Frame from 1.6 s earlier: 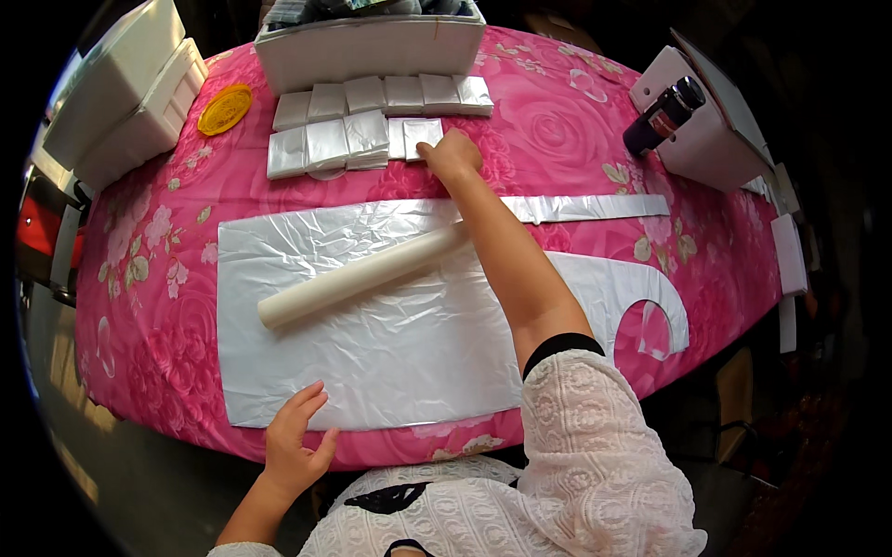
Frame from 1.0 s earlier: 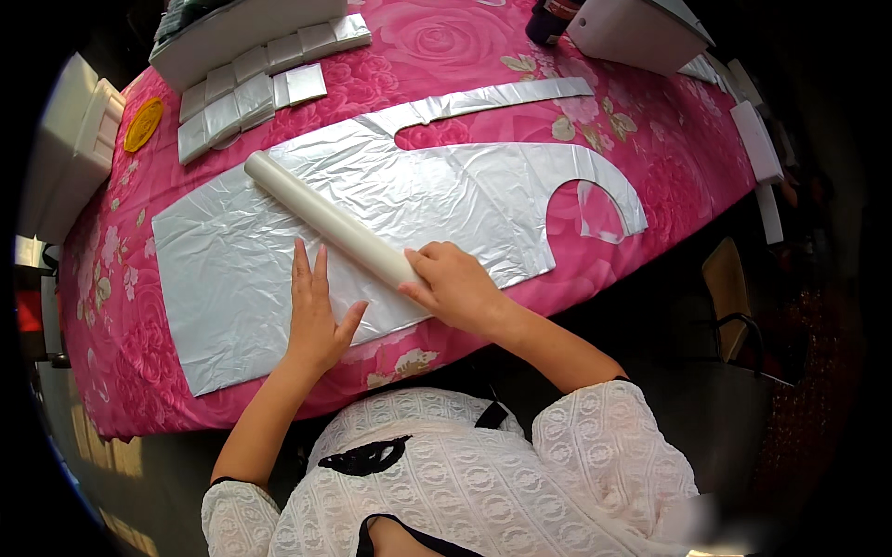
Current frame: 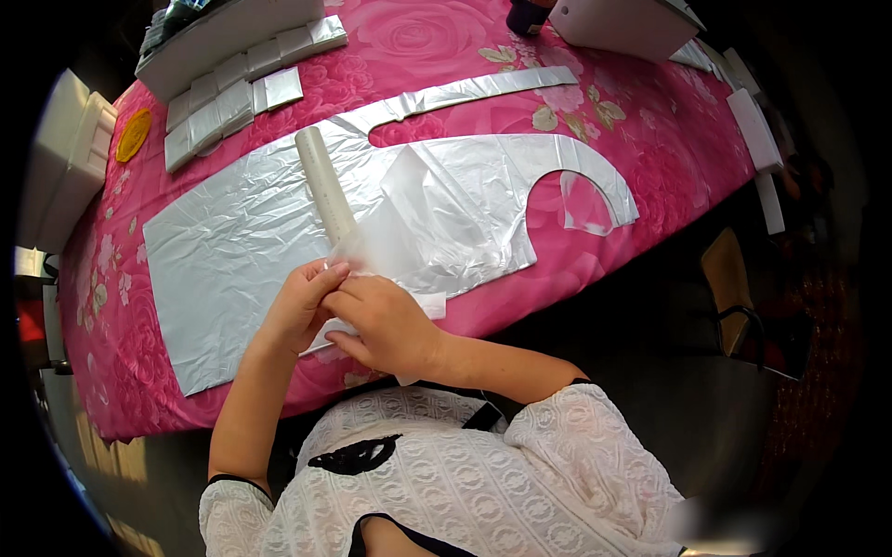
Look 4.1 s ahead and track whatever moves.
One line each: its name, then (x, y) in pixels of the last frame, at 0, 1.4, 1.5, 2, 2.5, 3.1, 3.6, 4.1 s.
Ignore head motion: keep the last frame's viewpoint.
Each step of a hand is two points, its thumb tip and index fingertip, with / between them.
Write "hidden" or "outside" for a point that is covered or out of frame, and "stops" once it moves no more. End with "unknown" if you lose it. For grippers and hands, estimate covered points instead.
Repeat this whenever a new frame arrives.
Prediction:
white plastic tube: (348, 251) (348, 251) (348, 251) (352, 258) (385, 248) stops
thin translucent plastic apron: (397, 244) (352, 242) (347, 243) (287, 260) (287, 259) (285, 258) (283, 256) (290, 251)
left hand: (337, 264)/(350, 260) (221, 303)/(220, 310) (213, 304)/(213, 309) (210, 306)/(209, 307) (186, 298)/(182, 288) (377, 267)/(362, 224) stops
right hand: (341, 326)/(339, 300) (578, 165)/(578, 162) (616, 158)/(616, 155) (393, 376)/(420, 358) (423, 364)/(446, 352) (427, 359)/(449, 344) (378, 102)/(371, 123) (577, 38)/(558, 35)

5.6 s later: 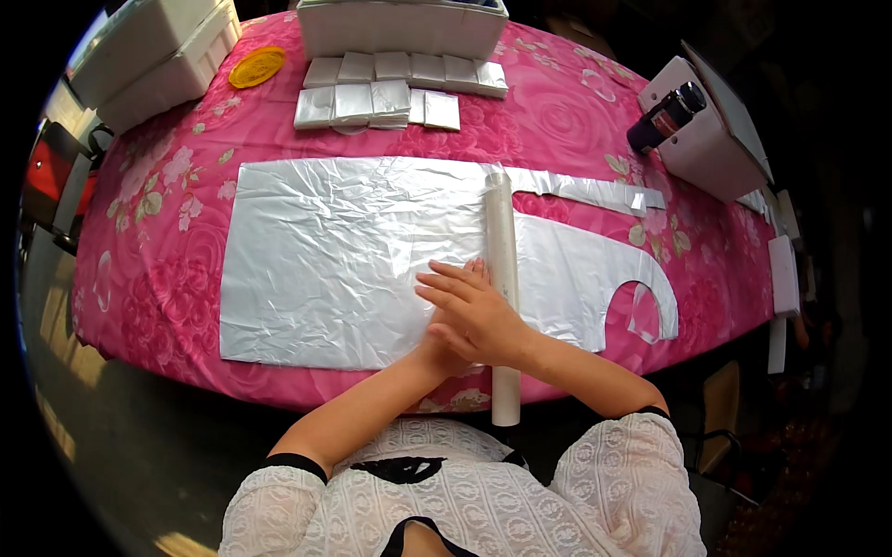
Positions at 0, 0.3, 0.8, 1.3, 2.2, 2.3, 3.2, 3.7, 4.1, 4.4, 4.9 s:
white plastic tube: (505, 292) (499, 295) (358, 297) (277, 278) (427, 249) (448, 247) (456, 284) (412, 299) (385, 358) (379, 366) (373, 384)
thin translucent plastic apron: (383, 262) (396, 262) (345, 274) (280, 254) (448, 209) (466, 214) (474, 247) (428, 266) (401, 336) (400, 341) (454, 294)
left hand: (488, 315)/(486, 269) (474, 309)/(474, 261) (273, 361)/(258, 315) (298, 397)/(247, 356) (391, 391)/(381, 330) (409, 393)/(404, 334) (434, 381)/(423, 352) (376, 354)/(387, 363) (350, 421)/(354, 419) (349, 428)/(352, 422) (328, 464)/(330, 445)
right hand: (429, 336)/(414, 292) (493, 334)/(483, 285) (342, 425)/(298, 383) (272, 330)/(245, 288) (415, 211)/(422, 195) (451, 209)/(449, 188) (471, 230)/(462, 213) (426, 240)/(427, 232) (482, 222)/(481, 217) (456, 245)/(453, 253) (521, 212)/(521, 219)

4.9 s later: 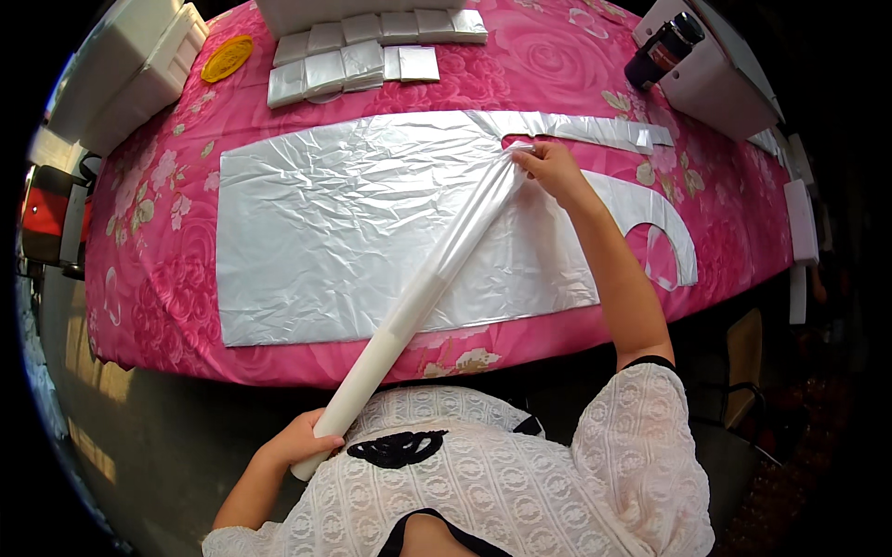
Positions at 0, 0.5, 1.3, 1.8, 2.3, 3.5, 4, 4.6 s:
white plastic tube: (379, 355) (424, 308) (405, 268) (480, 204) (392, 150) stops
thin translucent plastic apron: (453, 251) (428, 234) (419, 218) (422, 252) (408, 254) (410, 276) (400, 228) (397, 232)
left hand: (342, 442)/(345, 422) (332, 348)/(339, 309) (441, 382)/(443, 315) (420, 377)/(447, 323) (436, 368)/(460, 339) (396, 314)/(402, 278) (414, 300)/(404, 250) (426, 317)/(405, 256)
right hand: (512, 156)/(515, 164) (469, 142)/(471, 149) (444, 293)/(431, 245) (531, 243)/(524, 203) (435, 154)/(410, 128) (442, 288)/(423, 278) (427, 248)/(432, 260) (428, 267)/(412, 231)

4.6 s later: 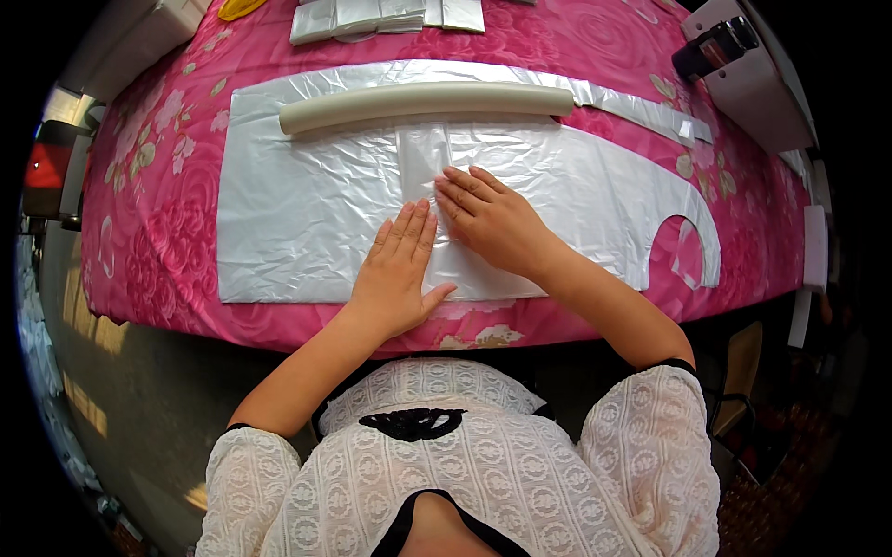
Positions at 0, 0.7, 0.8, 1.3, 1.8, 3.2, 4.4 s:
thin translucent plastic apron: (425, 188) (431, 201) (434, 232) (441, 250) (433, 219) (444, 219) (365, 299)
left hand: (447, 284)/(431, 215) (423, 281)/(428, 268) (428, 318)/(438, 293) (415, 309)/(433, 268) (409, 240)/(379, 190) (470, 261)/(430, 177) (355, 337)/(348, 311)
right hand: (455, 229)/(442, 188) (470, 232)/(446, 219) (469, 264)/(451, 250) (474, 278)/(459, 267) (459, 223)/(465, 236) (457, 236)/(468, 227) (377, 280)/(373, 266)

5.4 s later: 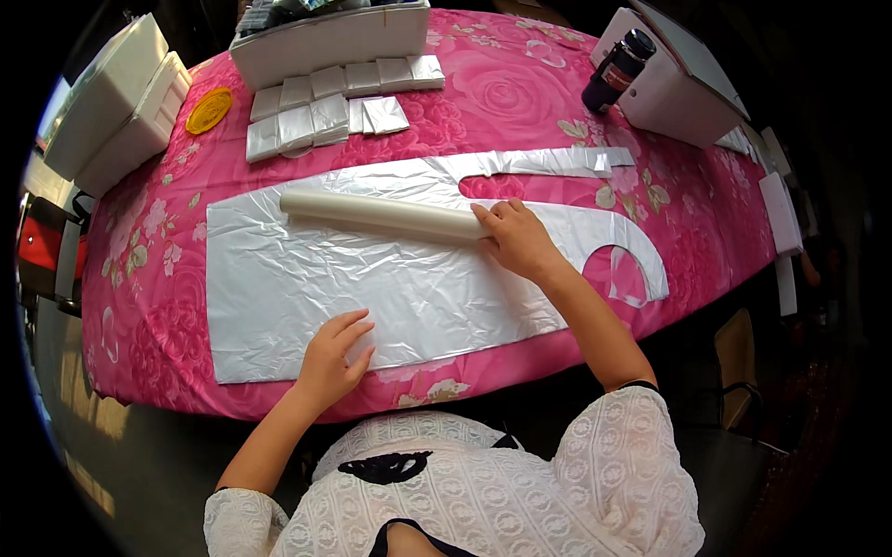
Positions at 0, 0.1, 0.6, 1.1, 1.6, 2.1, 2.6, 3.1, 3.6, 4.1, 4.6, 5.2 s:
white plastic tube: (397, 216) (409, 229) (428, 280) (440, 283) (443, 283) (444, 278) (464, 286) stops
thin translucent plastic apron: (414, 267) (414, 267) (414, 267) (442, 258) (435, 257) (355, 265) (350, 263) (353, 265) (352, 268) (354, 271) (354, 265) (357, 273)
left hand: (368, 351)/(370, 323) (385, 341)/(382, 299) (453, 332)/(439, 269) (461, 331)/(452, 274) (429, 298)/(435, 286) (269, 294)/(274, 291) (241, 274)/(244, 254) (452, 320)/(441, 267) (455, 330)/(441, 269) (457, 331)/(442, 271) (454, 326)/(446, 272) (336, 313)/(307, 268)
right hand: (483, 244)/(476, 209) (482, 290)/(486, 252) (549, 253)/(553, 224) (626, 233)/(628, 233) (426, 346)/(423, 312) (448, 394)/(479, 378) (472, 392)/(487, 382) (471, 390)/(493, 384) (461, 162)/(449, 183) (592, 93)/(572, 81) (234, 341)/(223, 297) (327, 212)/(328, 206)

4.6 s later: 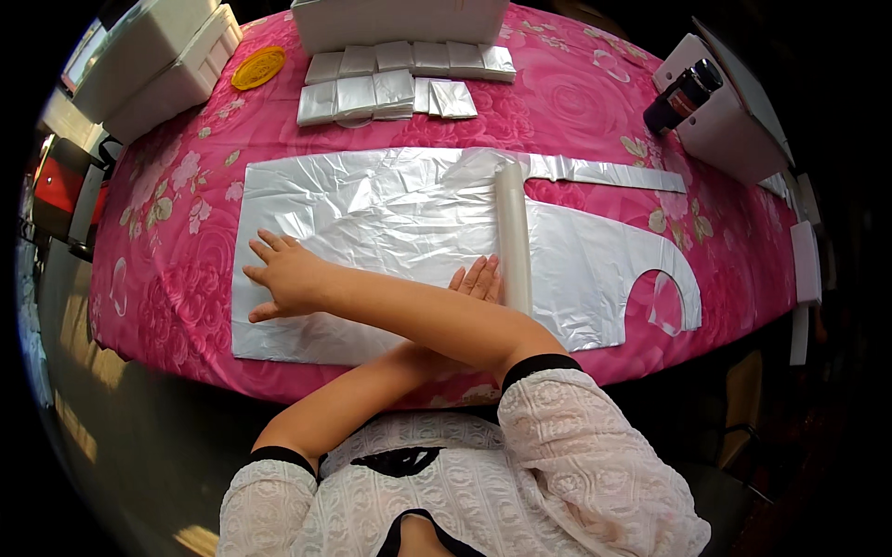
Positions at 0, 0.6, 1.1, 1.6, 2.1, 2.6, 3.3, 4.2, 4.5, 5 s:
white plastic tube: (517, 285) (517, 285) (517, 285) (456, 293) (285, 291) (262, 288) (440, 284) (412, 352) (413, 356) (403, 365)
thin translucent plastic apron: (390, 251) (385, 261) (401, 253) (384, 262) (288, 268) (271, 245) (458, 238) (438, 311) (440, 319) (426, 335)
left hand: (496, 329)/(496, 273) (373, 299)/(348, 248) (346, 296)/(325, 254) (241, 311)/(231, 292) (265, 365)/(250, 342) (285, 408)/(291, 373) (413, 416)/(424, 381) (392, 382)/(390, 389) (391, 395)/(391, 401) (386, 402)/(388, 406)
right hand: (257, 316)/(250, 267) (376, 192)/(378, 186) (664, 212)/(668, 205) (428, 373)/(410, 346) (315, 313)/(290, 281) (251, 258)/(277, 196) (442, 201)/(450, 190) (538, 196)/(529, 196) (516, 219)/(510, 223) (489, 237)/(489, 243)

